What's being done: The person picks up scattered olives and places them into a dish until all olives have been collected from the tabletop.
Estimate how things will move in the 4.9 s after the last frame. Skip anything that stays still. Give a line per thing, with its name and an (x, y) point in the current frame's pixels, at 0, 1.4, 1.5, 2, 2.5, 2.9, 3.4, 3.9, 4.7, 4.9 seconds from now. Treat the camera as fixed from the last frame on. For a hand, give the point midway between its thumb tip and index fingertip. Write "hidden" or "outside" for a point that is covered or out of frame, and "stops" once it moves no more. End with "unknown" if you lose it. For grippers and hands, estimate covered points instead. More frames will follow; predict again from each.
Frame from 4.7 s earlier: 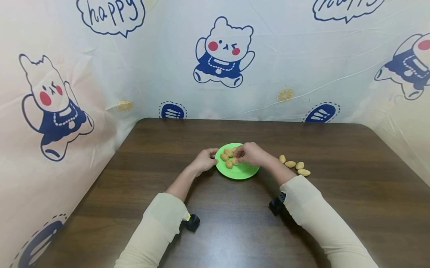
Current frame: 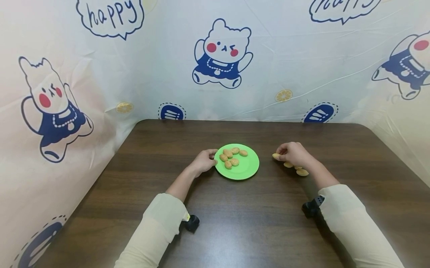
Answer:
tan olive: (276, 156) (263, 155) (262, 155) (257, 156) (253, 156) (248, 156) (245, 157) stops
right hand: (271, 157) (257, 156) (256, 156) (249, 156) (245, 156) (242, 157) stops

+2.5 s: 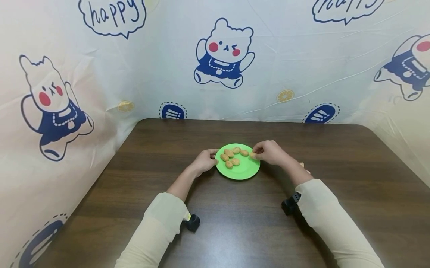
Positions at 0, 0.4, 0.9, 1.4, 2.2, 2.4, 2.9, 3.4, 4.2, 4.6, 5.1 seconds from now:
tan olive: (254, 156) (249, 156) (246, 157) stops
right hand: (246, 155) (243, 157) (239, 157) (238, 157) (239, 157) (240, 157) (248, 156) (259, 155) (283, 158) (292, 162) (293, 165)

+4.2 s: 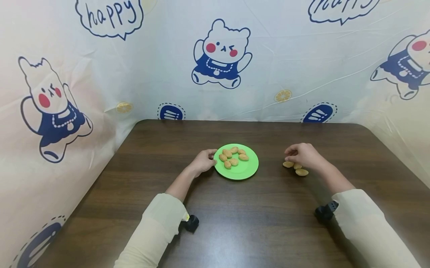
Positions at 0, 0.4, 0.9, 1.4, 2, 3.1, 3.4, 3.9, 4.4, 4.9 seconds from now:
tan olive: (298, 167) (298, 167) (297, 166) (297, 166) (296, 162) (281, 155) (272, 154) (261, 152) (252, 152) (240, 152)
right hand: (280, 157) (289, 161) (291, 165) (291, 167) (289, 163) (274, 155) (266, 154) (255, 152) (244, 151) (233, 151)

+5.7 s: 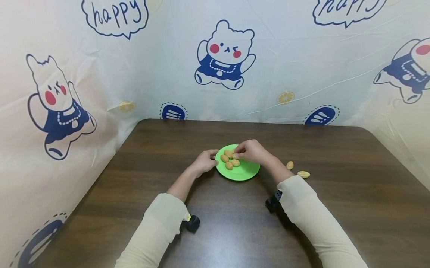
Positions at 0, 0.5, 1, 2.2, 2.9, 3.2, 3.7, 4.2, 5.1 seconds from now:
right hand: (228, 156) (228, 157) (227, 159) (257, 156) (279, 160) (283, 162) stops

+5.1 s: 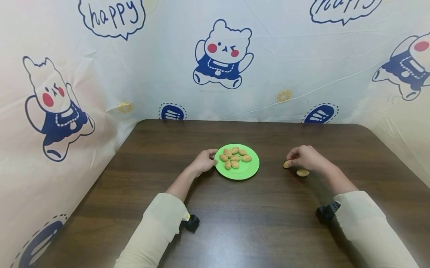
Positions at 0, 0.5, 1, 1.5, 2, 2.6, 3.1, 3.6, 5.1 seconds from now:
tan olive: (288, 164) (283, 161) (278, 158) (271, 155) (264, 156) (255, 156) (247, 158) (245, 163) (247, 165)
right hand: (282, 164) (278, 160) (273, 157) (267, 154) (259, 155) (249, 155) (242, 157) (238, 162) (243, 165)

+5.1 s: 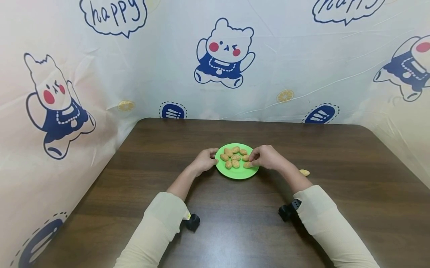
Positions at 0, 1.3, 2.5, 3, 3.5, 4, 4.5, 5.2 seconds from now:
tan olive: (304, 172) (304, 172) (304, 172) (302, 173) (302, 172) (301, 172) (297, 170) (290, 168)
right hand: (243, 164) (265, 160) (294, 170) (298, 174) (298, 174) (297, 174) (293, 172) (286, 169)

